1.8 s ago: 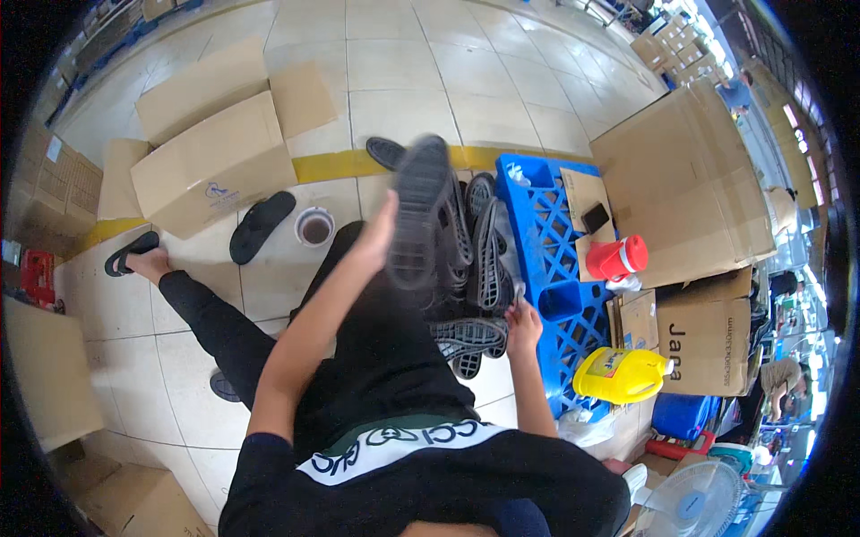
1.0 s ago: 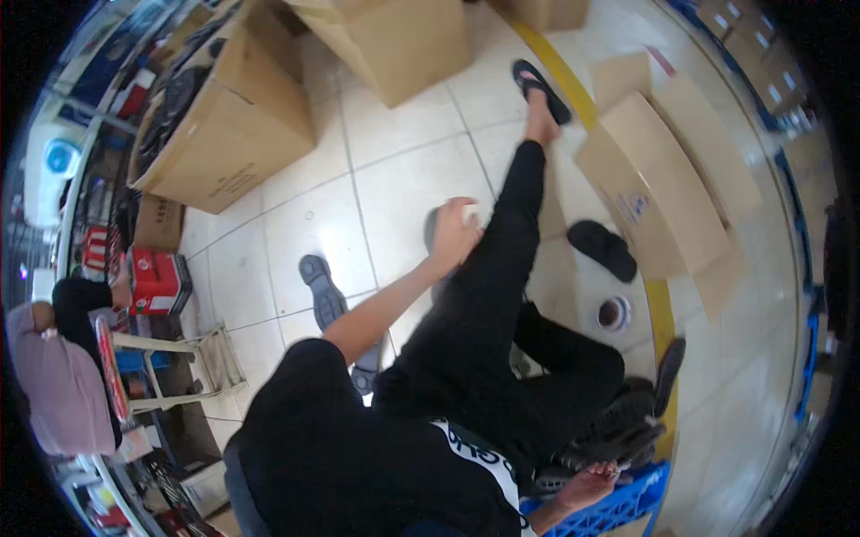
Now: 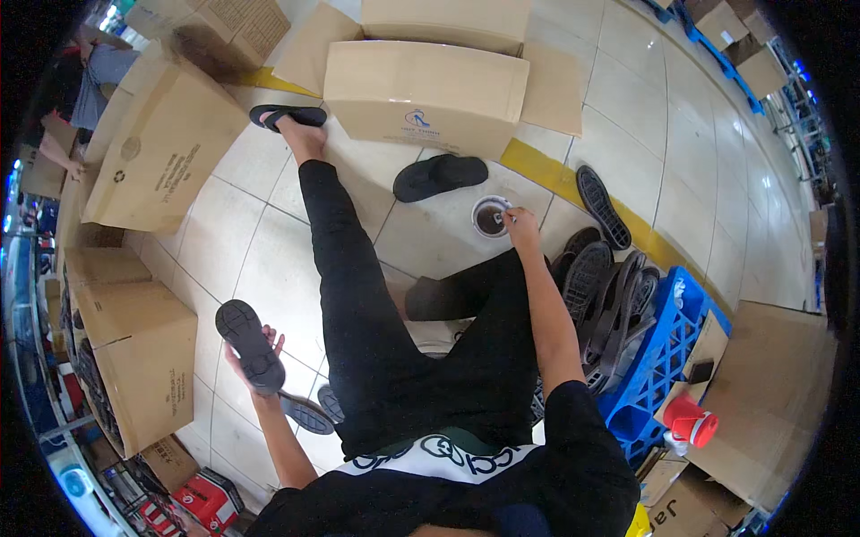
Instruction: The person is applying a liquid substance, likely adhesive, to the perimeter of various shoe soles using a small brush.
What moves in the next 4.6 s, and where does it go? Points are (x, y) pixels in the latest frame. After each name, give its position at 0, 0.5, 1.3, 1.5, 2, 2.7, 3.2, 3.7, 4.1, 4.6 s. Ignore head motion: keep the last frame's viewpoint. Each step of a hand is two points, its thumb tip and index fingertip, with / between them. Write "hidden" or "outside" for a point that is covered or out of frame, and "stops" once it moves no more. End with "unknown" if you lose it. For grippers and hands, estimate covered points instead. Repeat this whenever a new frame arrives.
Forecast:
small adhesive brush: (503, 217) (505, 210) (524, 214) (546, 215) (450, 190) (416, 190) (405, 300) (431, 238) (419, 176) (429, 171)
dark rubber shoe sole: (250, 346) (313, 249) (411, 252) (417, 243) (419, 251) (414, 254) (390, 243) (414, 248) (419, 253) (419, 253)
left hand: (230, 340)/(255, 322) (282, 248)/(332, 243) (395, 237)/(421, 244) (401, 230)/(433, 236) (394, 238)/(437, 241) (380, 239)/(433, 240) (358, 231)/(408, 221) (374, 230)/(424, 230) (383, 232)/(434, 237) (388, 234)/(434, 234)
right hand: (504, 214)/(507, 212) (509, 210)/(511, 209) (528, 208)/(530, 212) (556, 217)/(552, 218) (471, 195)/(461, 198) (431, 191)/(427, 194) (418, 299)/(422, 292) (448, 251)/(448, 238) (444, 198)/(433, 179) (439, 189)/(441, 178)

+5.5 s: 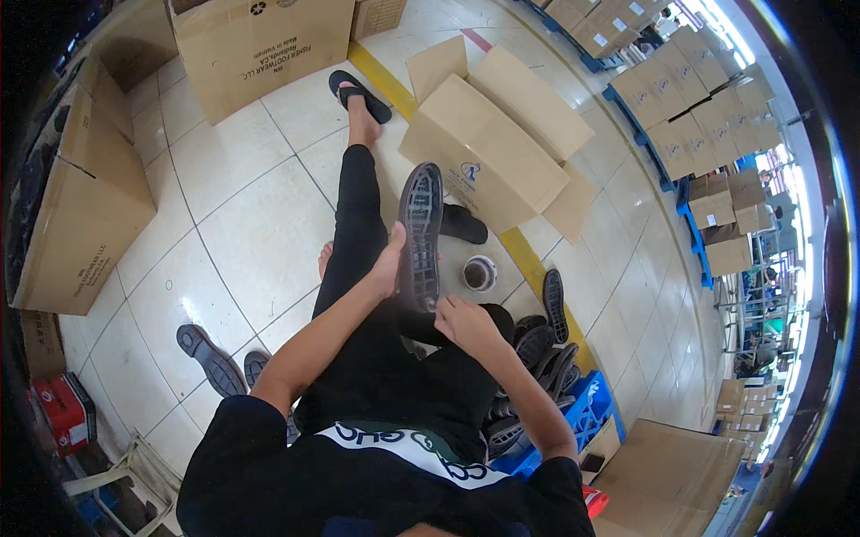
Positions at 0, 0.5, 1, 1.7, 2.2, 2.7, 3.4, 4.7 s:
small adhesive brush: (434, 306) (424, 244) (424, 307) (435, 313) (422, 312) (521, 330) outside (528, 350)
dark rubber shoe sole: (421, 239) (428, 246) (421, 243) (423, 244) (416, 245) (450, 259) (507, 469) hidden
left hand: (395, 222)/(433, 235) (401, 226)/(434, 241) (396, 220)/(436, 232) (398, 220)/(439, 237) (394, 218)/(432, 235) (437, 233)/(454, 259) (523, 469)/(506, 462) (442, 289)/(499, 270)
right hand: (438, 315)/(441, 304) (434, 265)/(433, 253) (445, 327)/(436, 312) (446, 335)/(445, 324) (435, 337)/(434, 325) (522, 342)/(519, 339) outside/(547, 534) (532, 364)/(523, 353)

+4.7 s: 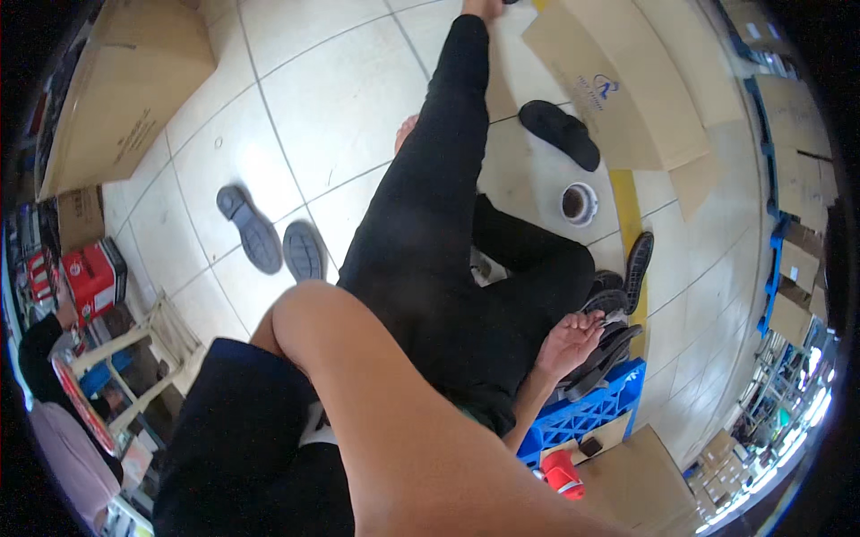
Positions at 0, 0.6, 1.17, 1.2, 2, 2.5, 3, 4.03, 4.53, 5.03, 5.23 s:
small adhesive brush: (609, 318) (609, 310) (611, 313) (611, 315) (616, 314) (613, 308) (615, 307) (606, 221) (633, 253) (603, 240) (597, 229)
dark rubber shoe sole: (305, 256) (305, 256) (305, 256) (305, 256) (305, 256) (305, 256) (305, 256) (313, 120) (552, 161) (569, 189) (548, 149)
left hand: (599, 242)/(672, 242) (504, 55)/(532, 66) outside outside outside (291, 90)/(321, 91) (320, 247)/(299, 247) (312, 88)/(368, 82) (449, 132)/(447, 129) (579, 176)/(574, 181) (554, 157)/(546, 164)
right hand: (606, 335)/(603, 319) (606, 323)/(604, 307) (604, 329)/(604, 315) (604, 329)/(604, 315) (608, 328)/(606, 313) (605, 322)/(603, 307) (608, 317)/(606, 306) (613, 226)/(608, 230) (636, 265)/(629, 255) (608, 248)/(605, 246) (599, 231)/(595, 233)

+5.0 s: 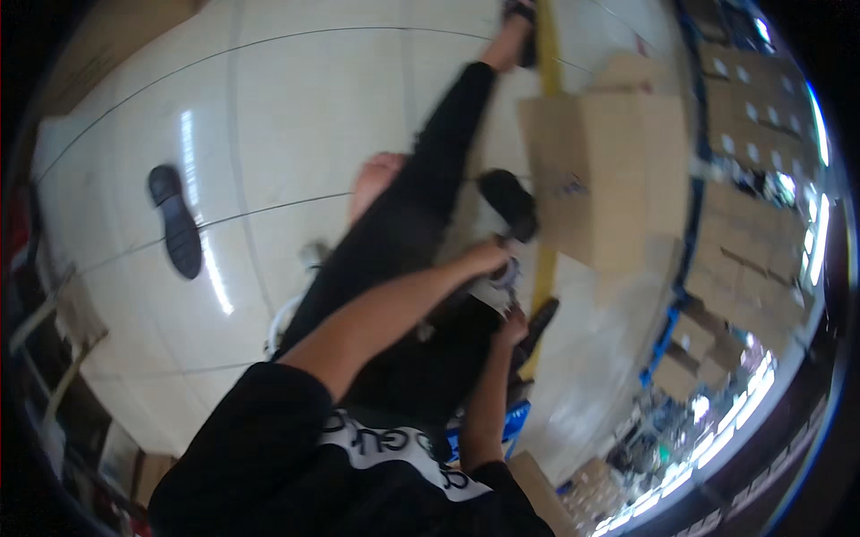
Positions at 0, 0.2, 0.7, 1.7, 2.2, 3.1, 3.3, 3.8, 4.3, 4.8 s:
small adhesive brush: (512, 298) (509, 288) (491, 271) (507, 283) (574, 296) (586, 290) (558, 295) (476, 329) (593, 318) (606, 291)
dark rubber shoe sole: (499, 255) (493, 218) (466, 237) (483, 225) (530, 295) (531, 307) (533, 310) (540, 284) (536, 302) (538, 313)
left hand: (513, 248)/(504, 247) (497, 229)/(485, 228) (489, 226)/(479, 229) (481, 200)/(486, 203) (536, 265)/(538, 284) (538, 280)/(541, 297) (545, 280)/(545, 305) (541, 244)/(554, 276) (547, 269)/(552, 301) (555, 283)/(553, 313)
right hand: (515, 307)/(512, 303) (511, 291)/(507, 291) (493, 269)/(491, 273) (513, 288)/(506, 290) (575, 315)/(566, 307) (589, 305)/(577, 298) (567, 309)/(564, 306) (476, 342)/(481, 339) (586, 333)/(596, 331) (593, 308)/(606, 303)

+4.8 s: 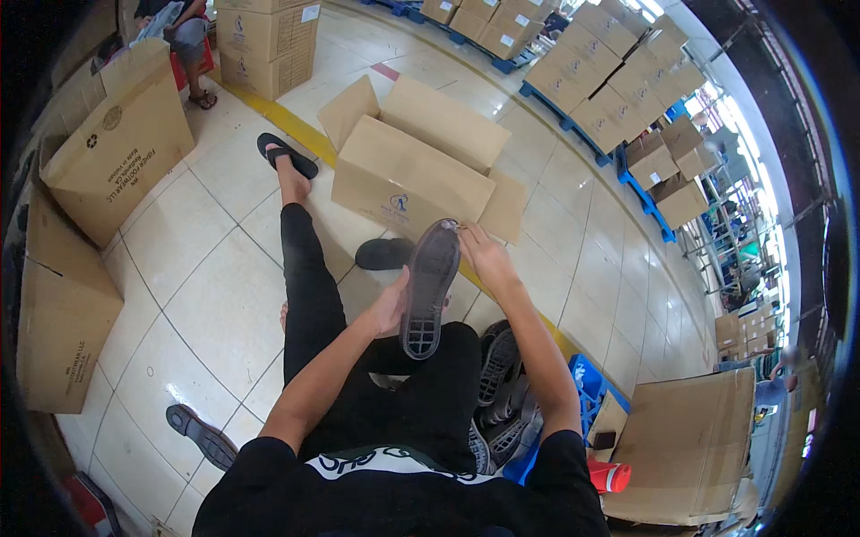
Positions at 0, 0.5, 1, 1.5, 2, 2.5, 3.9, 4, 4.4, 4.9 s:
small adhesive brush: (453, 227) (442, 265) (431, 326) (420, 277) (425, 325) (423, 331) (561, 446) (571, 467) (554, 482) (554, 416)
dark rubber shoe sole: (430, 289) (423, 281) (405, 265) (422, 280) (408, 269) (408, 269) (531, 416) (512, 445) (489, 440) (512, 443)
left hand: (406, 262)/(442, 278) (403, 261)/(434, 274) (381, 250)/(417, 255) (397, 261)/(425, 271) (382, 253)/(419, 259) (384, 254)/(414, 259) (532, 392)/(534, 414) (525, 420)/(512, 436) (499, 432)/(484, 424) (477, 331)/(480, 325)
right hand: (461, 245)/(462, 233) (443, 270)/(452, 266) (431, 336)/(433, 325) (430, 292)/(429, 282) (438, 344)/(434, 333) (434, 349)/(432, 341) (561, 455)/(558, 455) (568, 476)/(565, 475) (555, 490)/(552, 489) (556, 425)/(554, 418)

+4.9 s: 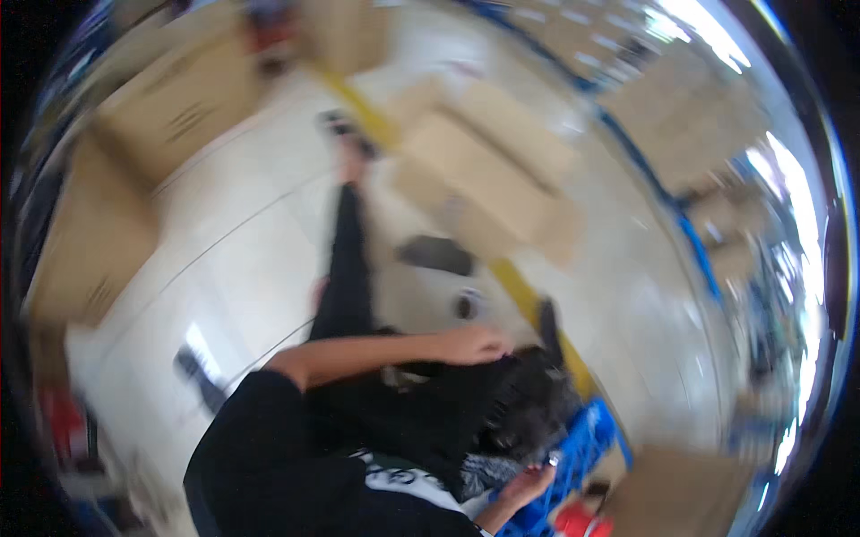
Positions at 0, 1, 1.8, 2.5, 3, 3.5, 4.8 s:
small adhesive brush: (552, 460) (480, 324) (475, 318) (500, 316) (497, 314) (477, 285) (461, 266)
dark rubber shoe sole: (202, 379) (191, 365) (310, 377) (390, 337) (451, 332) (445, 338) (420, 317)
left hand: (499, 358)/(504, 352) (189, 377)/(187, 383) (236, 300)/(258, 284) (294, 333)/(340, 328) (415, 319)/(445, 335) (417, 328)/(448, 338) (390, 294)/(434, 312)
right hand: (551, 470)/(552, 462) (482, 323)/(484, 325) (477, 317)/(478, 317) (507, 323)/(504, 323) (504, 325)/(494, 323) (489, 295)/(480, 294) (471, 278)/(473, 269)

